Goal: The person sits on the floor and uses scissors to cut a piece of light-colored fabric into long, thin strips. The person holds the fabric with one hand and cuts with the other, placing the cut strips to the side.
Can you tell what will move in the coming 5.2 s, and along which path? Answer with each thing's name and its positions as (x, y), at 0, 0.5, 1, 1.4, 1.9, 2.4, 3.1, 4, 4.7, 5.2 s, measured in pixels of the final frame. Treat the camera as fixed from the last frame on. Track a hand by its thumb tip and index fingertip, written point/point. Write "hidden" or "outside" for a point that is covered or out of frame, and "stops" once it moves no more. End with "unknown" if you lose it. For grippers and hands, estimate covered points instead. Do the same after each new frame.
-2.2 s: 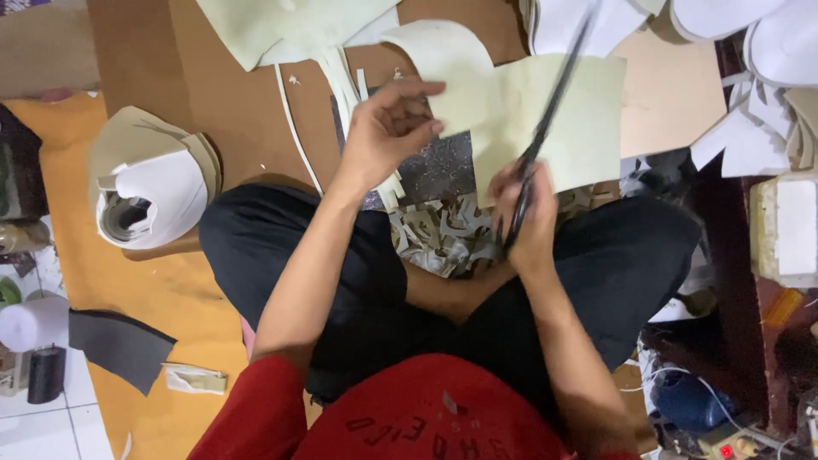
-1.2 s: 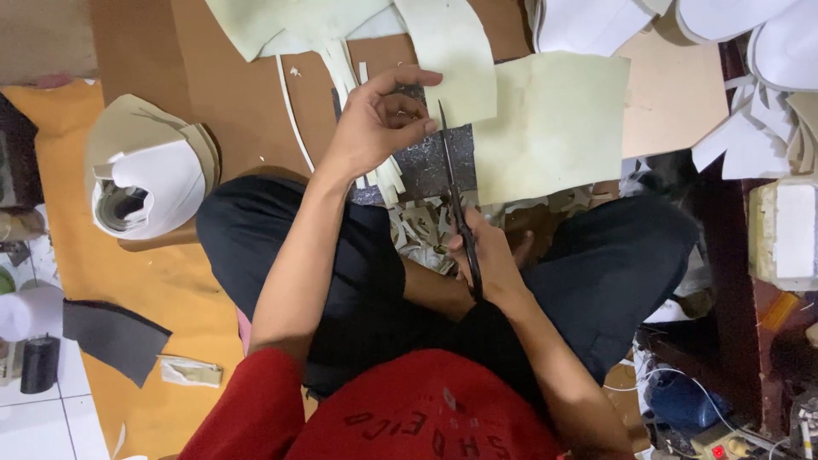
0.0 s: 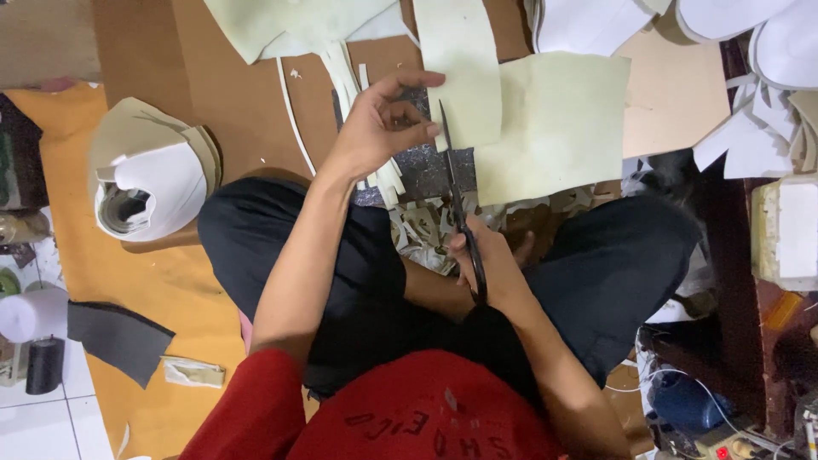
large black scissors: (459, 207) (457, 212) (461, 204) (458, 210) (463, 206) (459, 203) (459, 202) (464, 197) (470, 185) (469, 182)
long pale fabric piece: (461, 64) (454, 66) (468, 74) (460, 78) (469, 86) (470, 93) (468, 108) (478, 131) (484, 140) (467, 135)
left hand: (435, 134)/(435, 84) (433, 122)/(428, 60) (443, 137)/(441, 74) (436, 125)/(433, 66) (444, 141)/(441, 68) (441, 140)/(442, 79) (438, 126)/(431, 58) (448, 126)/(438, 70) (454, 143)/(449, 80) (455, 143)/(446, 73)
right hand: (451, 236)/(451, 246) (450, 257)/(450, 253) (448, 236)/(451, 242) (445, 246)/(451, 250) (451, 237)/(457, 246) (449, 238)/(449, 242) (453, 232)/(451, 237) (457, 229)/(458, 234) (463, 215)/(452, 208) (457, 213)/(455, 220)

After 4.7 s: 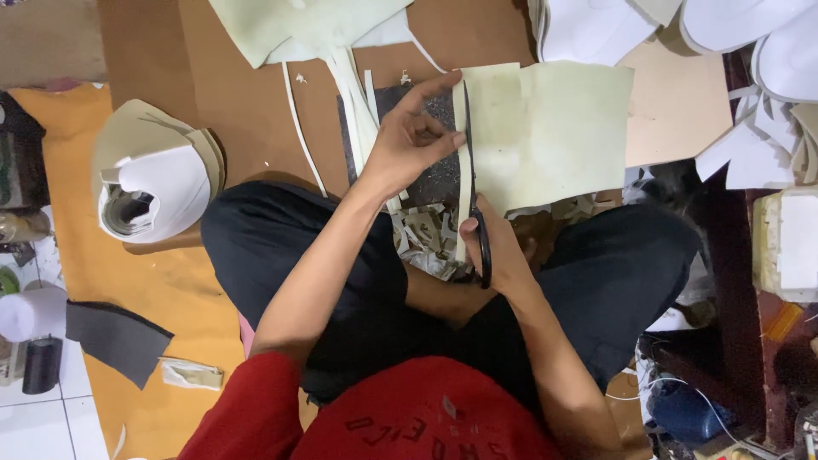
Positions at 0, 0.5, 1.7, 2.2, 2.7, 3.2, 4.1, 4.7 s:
large black scissors: (474, 187) (473, 183) (499, 136) (511, 131) (570, 118) (603, 119) (623, 121) (531, 157)
long pale fabric piece: (492, 141) (476, 135) (476, 135) (476, 135) (461, 91) (506, 92) (514, 67) (455, 65)
thin pale fabric strip: (464, 164) (463, 162) (379, 125) (373, 129) hidden hidden hidden hidden
left hand: (459, 145)/(455, 82) (460, 145)/(453, 75) (362, 95)/(339, 39) (457, 161)/(442, 146) (468, 156)/(466, 123) (469, 150)/(468, 140) (460, 158)/(471, 138) (450, 128)/(441, 80)
right hand: (467, 216)/(456, 210) (461, 214)/(459, 221) (483, 166)/(485, 183) (481, 181)/(517, 165) (486, 142)/(531, 145) (519, 125)/(555, 137) (530, 121)/(565, 134) (516, 199)/(497, 187)

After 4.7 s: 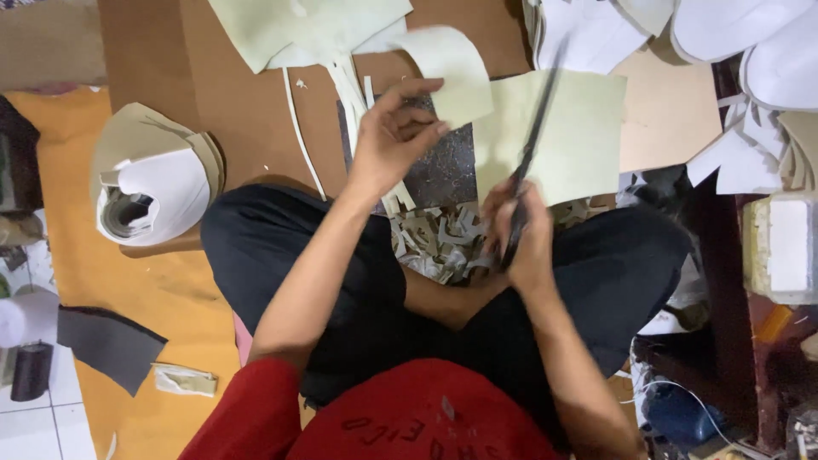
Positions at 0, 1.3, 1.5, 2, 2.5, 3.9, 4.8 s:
large black scissors: (527, 160) (465, 218) (461, 223) (464, 214) (461, 219) (465, 214) (463, 205)
long pale fabric piece: (454, 70) (462, 77) (455, 82) (467, 78) (463, 86) (467, 97) (470, 114)
right hand: (513, 201)/(494, 189) (454, 259)/(460, 258) (452, 267)/(460, 268) (455, 248)/(460, 258) (453, 251)/(455, 260) (453, 249)/(458, 256) (448, 242)/(457, 238)

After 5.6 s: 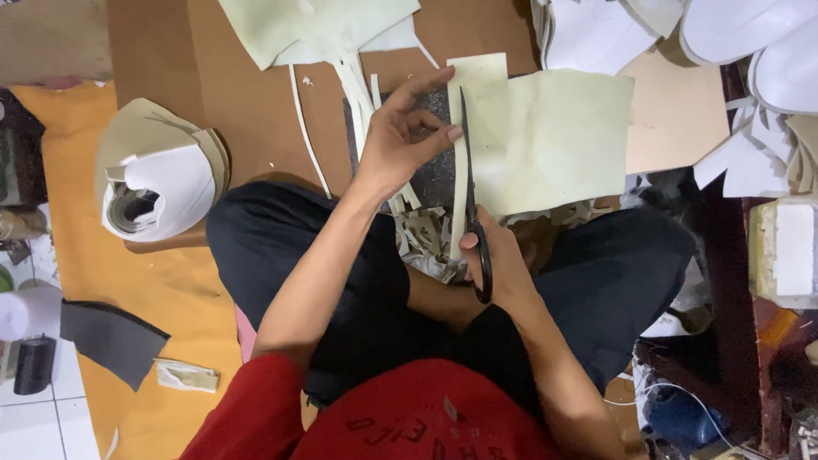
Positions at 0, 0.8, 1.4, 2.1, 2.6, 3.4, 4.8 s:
large black scissors: (472, 199) (477, 179) (488, 139) (526, 124) (569, 124) (469, 219) (470, 211)
long pale fabric piece: (484, 134) (491, 138) (474, 129) (470, 115) (471, 83) (463, 67) (469, 73)
thin pale fabric strip: hidden (468, 169) (385, 125) (383, 120) hidden hidden hidden
left hand: (455, 136)/(446, 78) (464, 147)/(455, 79) (366, 95)/(345, 41) (460, 144)/(442, 131) (463, 144)/(435, 73) (446, 132)/(448, 82) (452, 134)/(450, 77)
right hand: (459, 232)/(456, 221) (471, 208)/(461, 203) (465, 174)/(486, 188) (469, 161)/(501, 160) (488, 157)/(529, 151) (460, 245)/(457, 240) (458, 238)/(460, 248)

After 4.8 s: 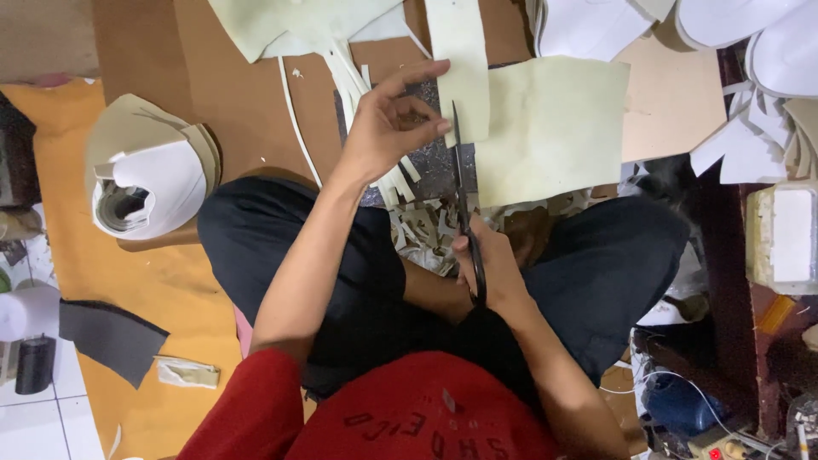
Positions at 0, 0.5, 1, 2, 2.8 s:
long pale fabric piece: (461, 66) (457, 73) (464, 76) (457, 86) (458, 93)
left hand: (445, 129)/(443, 71) (447, 134)/(434, 49) (448, 134)/(444, 73) (441, 121)/(435, 56) (440, 118)/(433, 58)
right hand: (453, 234)/(456, 244) (455, 246)/(458, 253) (455, 234)/(461, 248) (454, 257)/(457, 253) (454, 256)/(459, 255)

